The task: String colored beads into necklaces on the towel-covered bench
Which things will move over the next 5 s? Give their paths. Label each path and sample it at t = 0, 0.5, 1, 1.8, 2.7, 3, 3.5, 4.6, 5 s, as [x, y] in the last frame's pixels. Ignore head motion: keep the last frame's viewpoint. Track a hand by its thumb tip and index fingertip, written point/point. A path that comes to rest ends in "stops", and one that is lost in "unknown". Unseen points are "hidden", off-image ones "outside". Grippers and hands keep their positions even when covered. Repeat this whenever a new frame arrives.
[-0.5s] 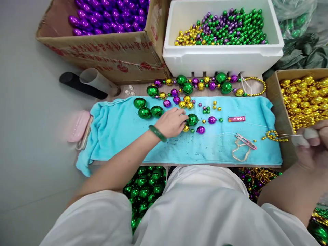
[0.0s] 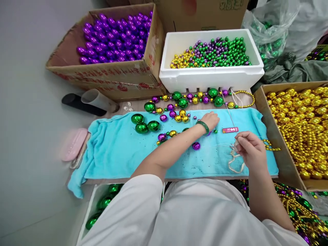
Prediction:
long beading needle: [232, 122] [209, 127] [207, 128] [210, 123] [189, 137] [190, 137] [196, 136] [225, 116] [208, 125]
small gold bead: [200, 115] [192, 112] [188, 112] [219, 135] [202, 145] [203, 144] [203, 141] [232, 133] [220, 138]
large green bead: [153, 126] [153, 126] [153, 126] [154, 129] [160, 122] [160, 123] [176, 128] [228, 123] [213, 130]
small purple bead: [194, 119] [194, 119] [194, 119] [194, 119] [194, 119] [194, 119] hidden hidden [192, 109]
left hand: [215, 121]/[217, 123] [189, 111]/[193, 108] [185, 112]/[187, 108] [155, 133]/[158, 124] [153, 118]/[164, 119] [157, 123]/[165, 117] [184, 140]/[176, 121] [195, 118]/[197, 120] [192, 109]/[195, 106]
right hand: [238, 138]/[236, 139] [224, 142]/[222, 142] [222, 142]/[220, 143] [221, 139]/[220, 139] [206, 149]/[205, 150] [206, 149]/[205, 149] [205, 145]/[204, 146] [233, 137]/[232, 137] [224, 142]/[222, 143]

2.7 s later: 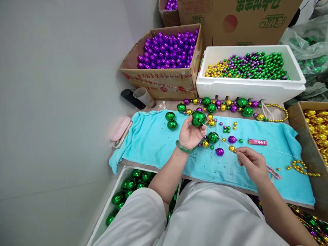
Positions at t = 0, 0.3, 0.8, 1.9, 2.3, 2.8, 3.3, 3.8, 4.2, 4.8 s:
long beading needle: [220, 139] [220, 138] [226, 139] [258, 125] [239, 131] [236, 132] [235, 131] [237, 139] [248, 129] [249, 125]
small gold bead: [232, 148] [232, 148] [232, 146] [265, 143] [251, 146] [249, 146] [249, 147] [242, 154] [230, 157] [230, 157]
large green bead: [199, 120] [199, 121] [215, 127] [261, 132] [243, 136] [241, 137] [240, 137] [237, 145] [236, 153] [236, 153]
small purple bead: [221, 124] [221, 124] hidden hidden [228, 113] [225, 114] [224, 115] [234, 135] [239, 140] [249, 150]
left hand: [193, 116]/[203, 118] [198, 120]/[202, 116] [223, 138]/[215, 121] [223, 122]/[224, 124] [227, 113]/[230, 110] [222, 113]/[228, 111] [222, 115]/[226, 110] [239, 132]/[241, 130] [255, 127]/[258, 128] [214, 123]/[217, 122]
right hand: [237, 153]/[235, 154] [237, 153]/[235, 153] [235, 150]/[233, 150] [265, 147]/[263, 148] [255, 150]/[252, 151] [252, 150]/[250, 151] [252, 151]/[250, 152] [241, 157]/[241, 154] [244, 149]/[242, 148] [257, 147]/[253, 144]

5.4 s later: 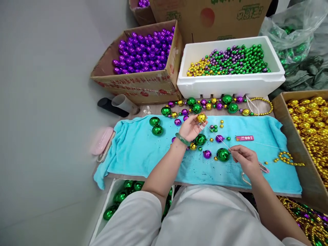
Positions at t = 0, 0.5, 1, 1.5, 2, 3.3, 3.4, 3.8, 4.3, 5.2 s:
long beading needle: [218, 137] [218, 136] [222, 135] [223, 135] [232, 124] [221, 130] [221, 130] [221, 134] [222, 130] [211, 136]
medium gold bead: [201, 119] [203, 118] [211, 117] [212, 118] [238, 137] [231, 142] [231, 141] [230, 143] [231, 142] [222, 145]
small green bead: hidden hidden hidden hidden hidden [205, 114] [204, 114] [207, 120] [226, 135] [215, 138]
medium purple bead: [178, 122] [178, 122] [178, 122] [178, 122] [178, 122] [178, 122] [178, 122] [178, 122] [179, 122] [191, 122]
left hand: [198, 115]/[204, 113] [201, 116]/[201, 114] [218, 126]/[216, 119] [216, 121]/[217, 117] [204, 120]/[206, 118] [203, 113]/[208, 109] [203, 114]/[208, 110] [206, 115]/[212, 119] [182, 124]/[182, 119] [188, 119]/[194, 117]
right hand: [232, 151]/[230, 152] [231, 150]/[229, 151] [231, 147]/[229, 147] [231, 147]/[230, 148] [240, 144]/[239, 144] [237, 150]/[235, 150] [236, 150]/[235, 150] [234, 150]/[234, 151] [234, 148]/[234, 149] [229, 150]/[228, 151]

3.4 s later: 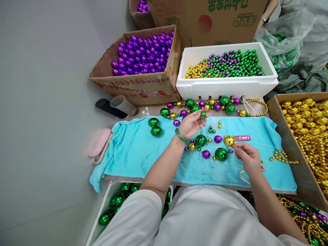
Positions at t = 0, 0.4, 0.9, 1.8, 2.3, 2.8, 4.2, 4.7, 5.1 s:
long beading needle: [219, 130] [219, 134] [220, 130] [210, 136] [209, 136] [209, 136] [218, 137] [230, 133] [239, 131]
partly strung bead necklace: [200, 141] [200, 141] [200, 141] [200, 141] [200, 141] [200, 141] [209, 142] [215, 145] [220, 147]
medium gold bead: [229, 141] [227, 143] [228, 141] [220, 144] [220, 144] [219, 144] hidden hidden [224, 153]
small green bead: [203, 115] [206, 120] [224, 135] [214, 138] [214, 138] [212, 139] hidden hidden hidden
medium purple bead: [176, 123] [176, 123] [178, 123] [191, 122] [190, 122] [193, 124] [211, 146] [214, 144] [216, 143]
left hand: [202, 114]/[207, 111] [205, 115]/[211, 119] [181, 125]/[180, 120] [188, 119]/[193, 117] [187, 119]/[192, 117] [193, 125]/[194, 117] unknown
right hand: [234, 149]/[233, 149] [232, 149]/[232, 150] [232, 147]/[232, 148] [227, 149]/[226, 150] [227, 150]/[226, 151] [226, 150]/[225, 150] [222, 147]/[221, 148] unknown

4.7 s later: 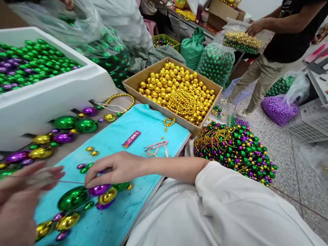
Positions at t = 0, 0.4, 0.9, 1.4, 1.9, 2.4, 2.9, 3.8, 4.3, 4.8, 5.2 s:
long beading needle: [75, 174] [89, 157] [91, 173] [60, 155] [142, 130] [141, 112] [148, 104] [105, 155] [75, 180] [77, 185] [73, 156]
partly strung bead necklace: [77, 202] [94, 191] outside outside outside outside outside outside stops
large green bead: [121, 184] [121, 184] [121, 184] [121, 184] outside [82, 245] stops
small purple bead: hidden hidden hidden hidden [109, 229] [100, 219] stops
medium gold bead: hidden [101, 194] [112, 193] [122, 192] [108, 206] stops
small green bead: hidden hidden hidden [130, 177] [121, 189] stops
medium purple bead: [99, 190] [101, 185] [120, 182] [102, 191] [123, 195] [130, 179] stops
small gold bead: [90, 149] [90, 149] [90, 149] [90, 149] [90, 149] [90, 149] [90, 149] [76, 151] outside [17, 205] [103, 160]

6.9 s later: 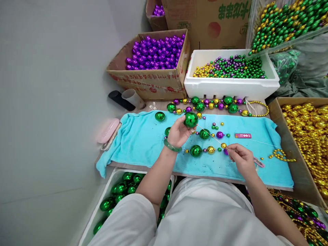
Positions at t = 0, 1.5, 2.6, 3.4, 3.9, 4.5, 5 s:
long beading needle: [211, 136] [236, 126] [237, 127] [236, 128] [225, 135] [223, 134] [228, 134]
small gold bead: [223, 146] [246, 143] [246, 141] [247, 142] [239, 146] [237, 145] [235, 141]
large green bead: [191, 120] [241, 134] [241, 133] [241, 134] [231, 139] [229, 138] [228, 134]
small purple bead: [204, 118] [204, 118] hidden [215, 115] [213, 118] [211, 118] [223, 125]
left hand: [186, 116]/[191, 116] [210, 131]/[211, 130] [207, 117]/[207, 116] [216, 115]/[216, 113] [211, 118]/[213, 116] [211, 119]/[210, 116] [224, 128]/[220, 125]
right hand: [228, 150]/[226, 151] [247, 146]/[246, 147] [247, 144]/[246, 146] [248, 145]/[247, 147] [241, 150]/[240, 152] [239, 148]/[239, 151] [236, 143]/[237, 145]

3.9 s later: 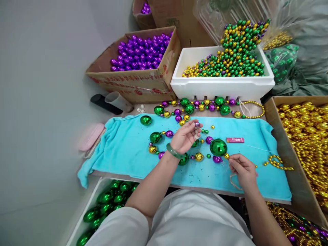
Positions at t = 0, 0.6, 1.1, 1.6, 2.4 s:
long beading needle: [213, 142] [210, 140] [215, 141] [221, 139] [212, 140]
small gold bead: [227, 156] [225, 154] [223, 149] [229, 153] [226, 154]
large green bead: [218, 148] [217, 146] [215, 141] [224, 144] [218, 146]
small purple bead: [197, 124] [194, 125] [208, 132] [218, 133] [209, 138]
left hand: [195, 124]/[198, 122] [194, 126]/[193, 122] [209, 135]/[206, 131] [201, 137]/[202, 133] [184, 120]/[190, 116]
right hand: [230, 160]/[229, 162] [228, 158]/[228, 160] [224, 152]/[225, 154] [230, 154]/[231, 154] [228, 157]/[228, 159]

